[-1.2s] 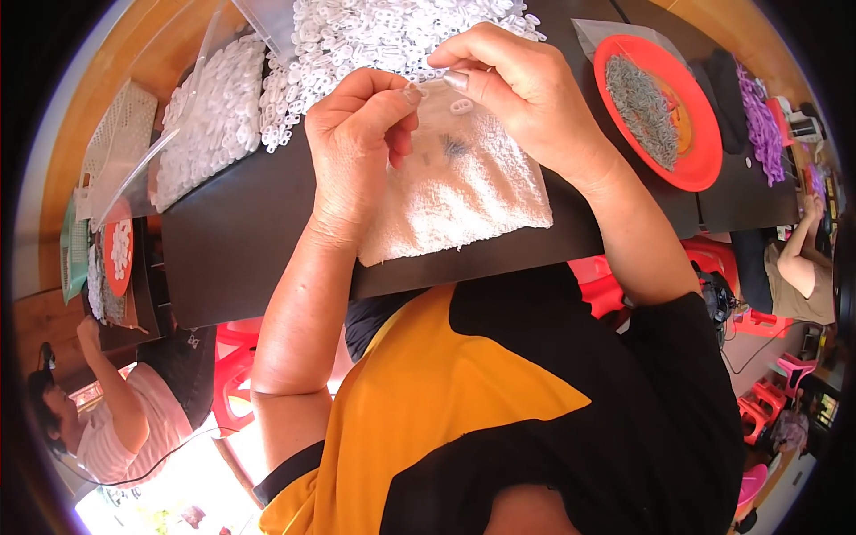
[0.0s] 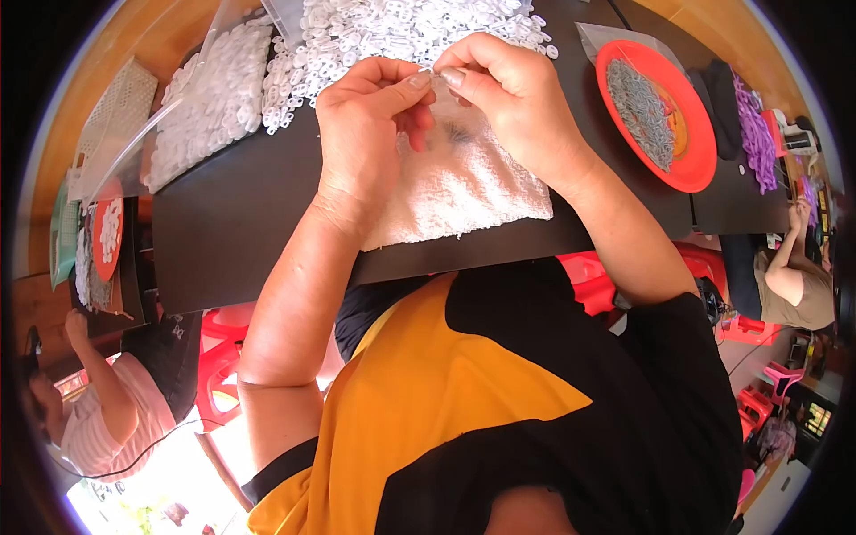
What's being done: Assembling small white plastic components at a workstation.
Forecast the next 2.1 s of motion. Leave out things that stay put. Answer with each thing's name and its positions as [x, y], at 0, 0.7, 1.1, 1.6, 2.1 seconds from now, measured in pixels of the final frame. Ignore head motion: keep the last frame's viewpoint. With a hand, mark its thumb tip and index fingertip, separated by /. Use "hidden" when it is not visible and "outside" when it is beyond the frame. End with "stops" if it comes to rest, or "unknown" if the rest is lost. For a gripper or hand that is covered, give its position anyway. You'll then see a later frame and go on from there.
right hand: [452, 75]/[445, 74] [455, 86]/[447, 72] [458, 76]/[443, 68] [451, 72]/[447, 70] [468, 89]/[467, 87]

